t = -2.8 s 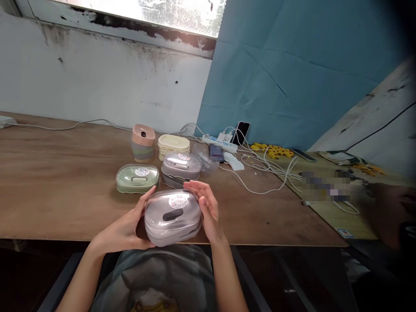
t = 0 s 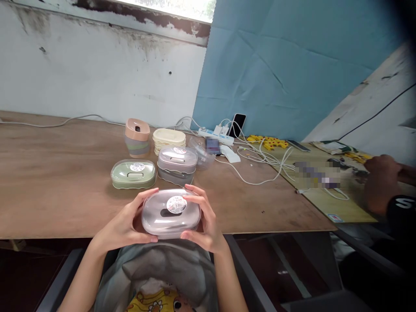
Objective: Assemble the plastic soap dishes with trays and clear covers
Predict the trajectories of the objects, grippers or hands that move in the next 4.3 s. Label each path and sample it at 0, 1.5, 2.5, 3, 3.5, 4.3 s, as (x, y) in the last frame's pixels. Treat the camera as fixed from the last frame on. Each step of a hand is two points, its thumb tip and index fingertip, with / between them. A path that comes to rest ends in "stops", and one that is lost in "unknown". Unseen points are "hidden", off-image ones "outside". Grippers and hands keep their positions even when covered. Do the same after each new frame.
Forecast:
clear plastic cover with round sticker: (172, 209) (172, 206) (171, 129) (168, 129) (168, 130) (117, 153)
lilac slotted soap dish shell: (172, 215) (171, 211) (171, 134) (168, 134) (168, 135) (117, 160)
cream plastic tray: (169, 136) (169, 136) (169, 136) hidden hidden (118, 172)
left hand: (158, 236)/(158, 190) (157, 235)/(154, 184) (152, 231)/(163, 198) stops
right hand: (181, 238)/(183, 199) (177, 234)/(182, 202) (171, 141)/(179, 125) (170, 144)/(176, 126) (171, 144)/(176, 126) (125, 175)/(128, 147)

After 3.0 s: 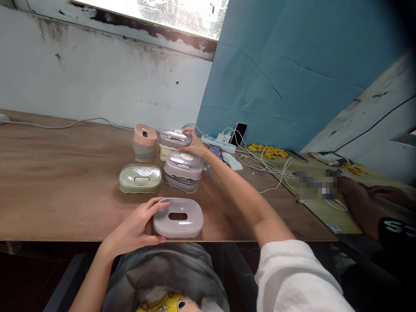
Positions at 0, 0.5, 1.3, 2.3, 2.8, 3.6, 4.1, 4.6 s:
clear plastic cover with round sticker: (176, 136) (175, 137) (129, 158) (141, 165) stops
lilac slotted soap dish shell: (176, 140) (175, 141) (129, 165) (141, 172) stops
lilac slotted soap dish shell: (178, 218) (178, 217) (178, 217) (178, 217) (178, 217) (166, 209) (178, 214) (176, 214)
cream plastic tray: hidden hidden (130, 176) (141, 183) stops
cream plastic tray: hidden hidden (174, 144) (174, 144) (174, 144) (221, 181) (184, 220) (177, 216)
left hand: (162, 236)/(172, 205) (161, 235)/(172, 206) (163, 236)/(171, 206) (163, 236)/(172, 209) (161, 237)/(172, 214) (146, 234)/(144, 184) (165, 230)/(167, 195) (166, 230)/(174, 207)
right hand: (178, 150)/(183, 133) (178, 150)/(183, 133) (137, 180)/(140, 153) (145, 154)/(156, 148) (180, 146)/(179, 141) (231, 196)/(237, 162) (191, 239)/(205, 190) (197, 244)/(205, 186)

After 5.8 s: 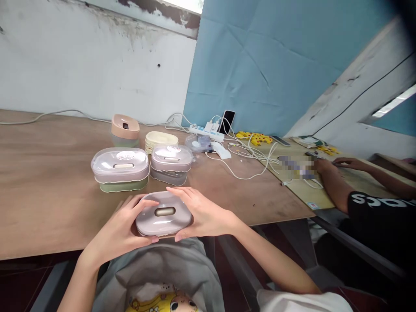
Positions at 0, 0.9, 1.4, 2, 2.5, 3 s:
left hand: (155, 234)/(159, 207) (154, 238)/(158, 206) (155, 234)/(166, 219) stops
right hand: (175, 242)/(165, 189) (176, 253)/(167, 192) (172, 245)/(165, 197) (172, 245)/(166, 194) (170, 251)/(165, 201) (169, 256)/(168, 198)

